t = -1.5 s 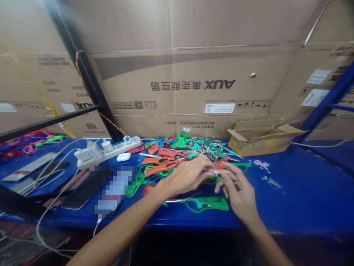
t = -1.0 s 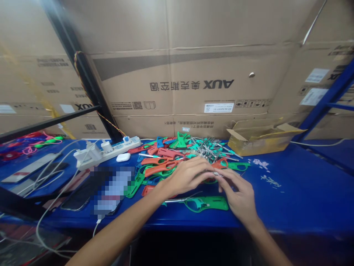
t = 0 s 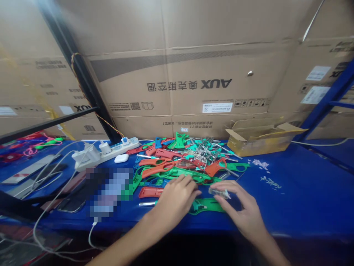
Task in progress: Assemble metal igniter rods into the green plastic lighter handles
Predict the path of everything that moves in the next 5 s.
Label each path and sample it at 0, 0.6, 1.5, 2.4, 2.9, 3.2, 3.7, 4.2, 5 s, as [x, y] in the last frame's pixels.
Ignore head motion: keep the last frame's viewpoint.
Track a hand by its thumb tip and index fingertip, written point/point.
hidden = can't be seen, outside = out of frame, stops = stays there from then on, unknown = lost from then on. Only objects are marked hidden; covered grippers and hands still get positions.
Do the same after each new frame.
green lighter handle with metal rod: [196, 205] [195, 208] [196, 213] [197, 214] [198, 216] [197, 216] [198, 216] [193, 213] [192, 207]
clear lighter fuel tank: [220, 193] [213, 206] [213, 209] [214, 209] [215, 211] [215, 211] [215, 211] [211, 208] [209, 205]
left hand: [199, 190]/[196, 191] [193, 198]/[197, 200] [196, 206]/[199, 210] [196, 208]/[199, 211] [198, 210]/[200, 211] [199, 211]/[201, 212] [200, 210]/[201, 211] [195, 226]/[194, 205] [191, 217]/[190, 204]
right hand: [217, 196]/[216, 192] [209, 211]/[203, 205] [207, 213]/[203, 207] [207, 213]/[202, 208] [208, 215]/[203, 210] [207, 216]/[203, 211] [207, 216]/[202, 210] [207, 213]/[202, 205] [212, 208]/[197, 200]

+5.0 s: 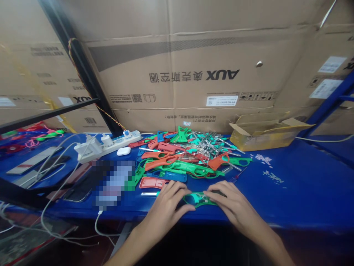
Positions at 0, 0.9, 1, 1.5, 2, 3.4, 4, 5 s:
left hand: [194, 208]/[193, 196] [194, 208]/[194, 195] [194, 208]/[194, 196] [194, 209]/[194, 196] [194, 208]/[194, 196] [195, 208]/[194, 196] [193, 207]/[193, 196] [189, 202]/[192, 192]
right hand: [214, 200]/[200, 192] [215, 201]/[201, 194] [215, 200]/[202, 196] [213, 200]/[205, 197] [213, 197]/[207, 196] [213, 205]/[204, 197] [213, 204]/[201, 195] [206, 200]/[200, 194]

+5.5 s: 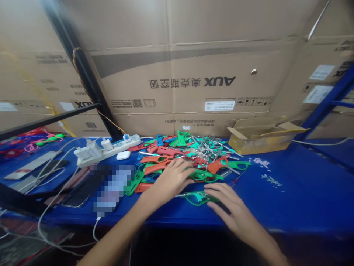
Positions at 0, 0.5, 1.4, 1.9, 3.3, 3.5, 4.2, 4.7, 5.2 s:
green plastic handle cover: [195, 174] [204, 176] [206, 196] [204, 197] [203, 195] [203, 196] [203, 197] [200, 195] [200, 199]
left hand: [193, 180]/[195, 173] [208, 191]/[208, 190] [185, 195]/[188, 193] [183, 194]/[185, 195] [184, 194]/[185, 193] [184, 195]/[187, 193] [186, 194]/[187, 193] [168, 190]/[170, 185] [185, 200]/[189, 193]
right hand: [210, 204]/[203, 194] [211, 202]/[212, 178] [209, 201]/[206, 190] [211, 200]/[206, 191] [211, 199]/[206, 190] [212, 197]/[206, 193] [210, 198]/[202, 191] [209, 194]/[203, 193] [203, 199]/[202, 196]

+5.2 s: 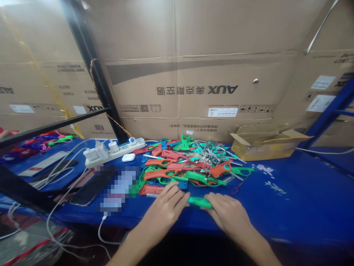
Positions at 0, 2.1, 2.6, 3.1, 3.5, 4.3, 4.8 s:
green lighter handle with metal rod: [196, 202] [193, 209] [193, 206] stops
left hand: [189, 203]/[193, 196] [200, 217]/[203, 205] [198, 213]/[202, 203] stops
right hand: [206, 204]/[205, 201] [268, 195]/[268, 197] [222, 200]/[216, 203] [218, 201]/[219, 207] [219, 200]/[218, 206] stops

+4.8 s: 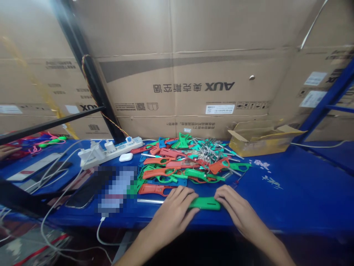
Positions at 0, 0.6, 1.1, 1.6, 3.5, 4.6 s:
green lighter handle with metal rod: [192, 202] [193, 203] [193, 203] [193, 203] [185, 204] [185, 200]
left hand: [198, 210]/[200, 200] [199, 210]/[200, 199] [199, 210]/[201, 199] [198, 211]/[201, 199] outside/[248, 260] [201, 205]/[206, 196]
right hand: [219, 198]/[215, 202] [221, 198]/[214, 198] [221, 200]/[216, 200] [222, 201]/[213, 197] [216, 205]/[211, 197] [243, 186]/[229, 184]

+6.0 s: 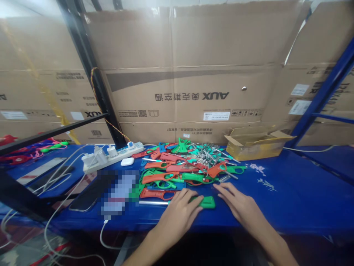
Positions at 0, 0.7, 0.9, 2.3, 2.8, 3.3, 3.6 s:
small red plastic piece: hidden [226, 180] [225, 179] [216, 184] [220, 183] stops
right hand: [223, 194]/[213, 184] [224, 185]/[230, 174] [222, 185]/[228, 173] [222, 186]/[219, 175] [221, 186]/[220, 175] [221, 188]/[220, 177] [225, 185]/[221, 173]

